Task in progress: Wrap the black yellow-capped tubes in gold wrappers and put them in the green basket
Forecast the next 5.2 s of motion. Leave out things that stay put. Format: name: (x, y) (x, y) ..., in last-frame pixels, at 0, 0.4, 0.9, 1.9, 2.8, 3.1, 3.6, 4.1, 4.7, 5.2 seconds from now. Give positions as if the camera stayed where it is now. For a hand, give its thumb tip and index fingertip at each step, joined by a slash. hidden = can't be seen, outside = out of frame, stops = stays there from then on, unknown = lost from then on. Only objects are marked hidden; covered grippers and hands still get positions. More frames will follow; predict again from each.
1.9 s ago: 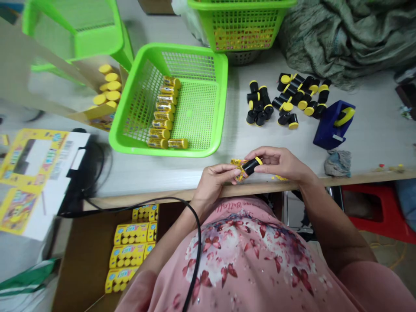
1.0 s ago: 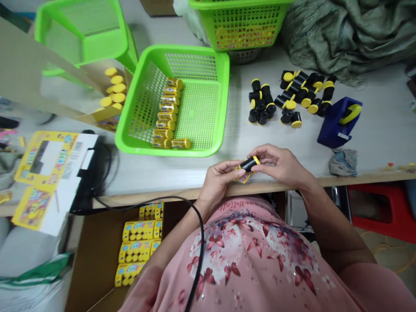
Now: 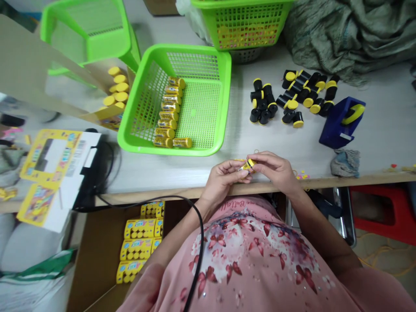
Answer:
black tube with yellow cap: (247, 166) (245, 156) (245, 170) (221, 148) (182, 134) stops
black tube with yellow cap: (254, 114) (254, 114) (254, 114) (254, 114) (254, 114) (254, 114) (254, 114) (255, 114) (259, 133) (247, 155)
gold printed wrapper: (246, 167) (243, 158) (244, 172) (222, 147) (182, 134) stops
gold printed wrapper: hidden hidden hidden hidden (247, 165) (247, 165) (238, 163) (237, 169) (238, 169) (240, 167)
left hand: (250, 171)/(246, 166) (249, 163)/(241, 155) (246, 165)/(251, 166) (234, 189)/(234, 166) (237, 174)/(236, 168) (231, 165)/(228, 160) (239, 173)/(240, 171) (242, 168)/(236, 169) (240, 171)/(235, 166) (243, 169)/(239, 163)
right hand: (251, 165)/(247, 160) (242, 170)/(251, 142) (246, 177)/(251, 151) (221, 155)/(209, 145) (345, 162)/(345, 161) (320, 156)/(323, 153) (247, 170)/(235, 166) (258, 119)/(252, 115) (259, 128)/(257, 125) (250, 155)/(246, 148)

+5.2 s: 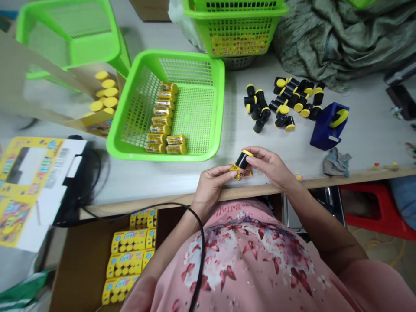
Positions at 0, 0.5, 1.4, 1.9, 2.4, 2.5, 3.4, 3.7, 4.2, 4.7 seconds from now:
black tube with yellow cap: (244, 159) (241, 161) (239, 176) (239, 165) (243, 173) (244, 173) (237, 170) (186, 122) (179, 129) (179, 129)
gold printed wrapper: (237, 172) (234, 169) (238, 178) (238, 166) (243, 175) (243, 175) (237, 170) (186, 122) (179, 129) (179, 129)
left hand: (240, 174)/(235, 168) (239, 170)/(234, 164) (242, 175)/(240, 162) (246, 168)/(237, 153) (243, 168)/(249, 170) (244, 169)/(248, 171) (240, 180)/(229, 153) (239, 181)/(238, 170) (227, 171)/(226, 165) (238, 174)/(234, 171)
right hand: (246, 159)/(242, 153) (242, 166)/(240, 154) (245, 173)/(239, 161) (239, 177)/(242, 151) (241, 181)/(244, 153) (241, 181)/(244, 153) (247, 169)/(228, 166) (190, 128)/(187, 123) (221, 128)/(220, 131) (245, 170)/(238, 172)

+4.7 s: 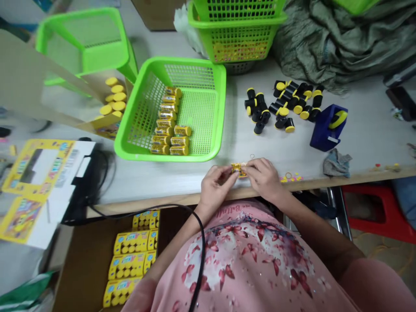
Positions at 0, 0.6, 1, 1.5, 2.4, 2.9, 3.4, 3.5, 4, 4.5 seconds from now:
black tube with yellow cap: (289, 125) (290, 121) (257, 163) (252, 167) (250, 162) (252, 161) (255, 165) stops
left hand: (238, 173)/(234, 170) (241, 169)/(236, 169) (245, 179)/(241, 175) (243, 177)/(241, 171) (249, 171)/(243, 162) (239, 162)/(239, 157) (240, 164)/(237, 166) (240, 164)/(238, 165) (248, 172)/(242, 161) (251, 175)/(244, 164)
right hand: (245, 169)/(239, 171) (289, 128)/(296, 121) (264, 163)/(256, 153) (257, 169)/(250, 159) (252, 160)/(253, 159) (257, 160)/(257, 155) (260, 165)/(256, 158) (259, 166)/(256, 158) (258, 167)/(259, 159) (258, 172)/(255, 161)

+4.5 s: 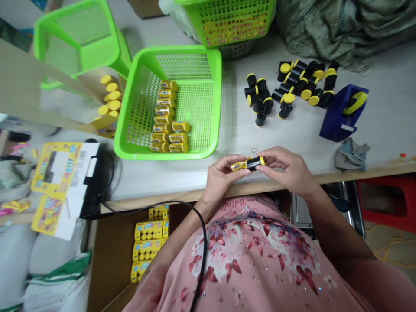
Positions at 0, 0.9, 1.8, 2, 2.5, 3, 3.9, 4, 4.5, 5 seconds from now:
black tube with yellow cap: (254, 162) (247, 166) (246, 162) (248, 158) (250, 165) (248, 167) (194, 148) stops
gold printed wrapper: (239, 166) (245, 168) (245, 163) (247, 159) (250, 167) (248, 170) (194, 148) stops
left hand: (251, 172)/(244, 160) (248, 163)/(249, 156) (254, 168)/(248, 152) (253, 164)/(245, 146) (249, 158)/(258, 164) (253, 166)/(250, 160) (234, 181)/(240, 171) (235, 180)/(239, 171) (239, 176)/(239, 168) (232, 167)/(230, 161)
right hand: (258, 169)/(256, 158) (260, 162)/(252, 147) (254, 158)/(253, 153) (256, 152)/(256, 146) (250, 174)/(254, 145) (249, 174)/(248, 149) (192, 149)/(193, 143) (195, 143)/(191, 136) (355, 159)/(352, 157) (250, 165)/(240, 162)

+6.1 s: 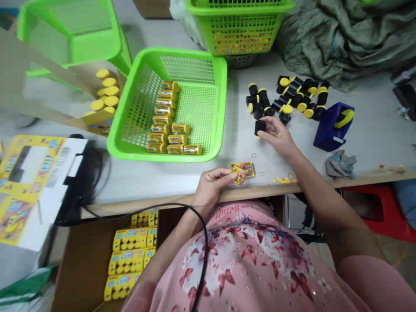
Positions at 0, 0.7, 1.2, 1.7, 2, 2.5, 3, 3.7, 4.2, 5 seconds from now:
black tube with yellow cap: (260, 128) (248, 168) (242, 171) (241, 177) (242, 169) (248, 171) (247, 171) (192, 135) (196, 143) (191, 140)
gold printed wrapper: (239, 176) (239, 177) (236, 181) (240, 180) (241, 170) (248, 173) (247, 174) (193, 135) (197, 143) (191, 140)
left hand: (239, 175)/(236, 176) (247, 179)/(243, 174) (247, 175)/(244, 169) (246, 175)/(249, 175) (250, 173)/(244, 161) (247, 166)/(253, 171) (253, 172)/(248, 163) (241, 183)/(242, 173) (238, 181)/(243, 174) (238, 180)/(240, 173)
right hand: (256, 134)/(258, 123) (252, 174)/(244, 166) (248, 176)/(230, 165) (251, 174)/(239, 166) (248, 162)/(247, 155) (248, 179)/(252, 153) (249, 180)/(246, 157) (194, 137)/(195, 132) (193, 151)/(197, 142) (191, 146)/(189, 139)

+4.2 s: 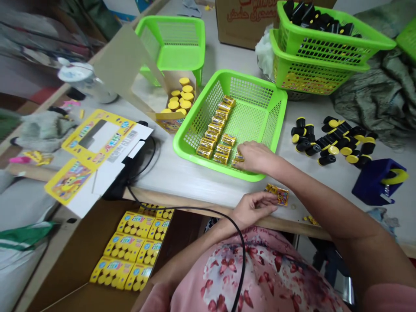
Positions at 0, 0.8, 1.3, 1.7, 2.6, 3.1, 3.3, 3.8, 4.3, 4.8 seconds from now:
black tube with yellow cap: (326, 159) (326, 159) (326, 159) (326, 159) (326, 153) (310, 199) (308, 206) (297, 203) (291, 208) (289, 210)
gold printed wrapper: (279, 196) (279, 196) (279, 196) (279, 196) (278, 195) (280, 205) (281, 207) stops
small grey cloth: (382, 220) (382, 220) (381, 219) (396, 230) stops
left hand: (282, 210)/(280, 201) (280, 208)/(277, 200) (279, 203)/(274, 195) (271, 193)/(266, 185) (288, 201)/(276, 196) (283, 210)/(276, 204) (284, 211)/(276, 203) (293, 210)/(286, 199) (301, 205)/(292, 198) (292, 206)/(288, 198)
right hand: (236, 164)/(240, 156) (237, 160)/(236, 152) (380, 222)/(380, 218) (303, 201)/(297, 191) (320, 158)/(331, 153) (312, 207)/(303, 190) (310, 212)/(298, 197) (298, 206)/(288, 198) (294, 212)/(288, 187) (297, 212)/(291, 198)

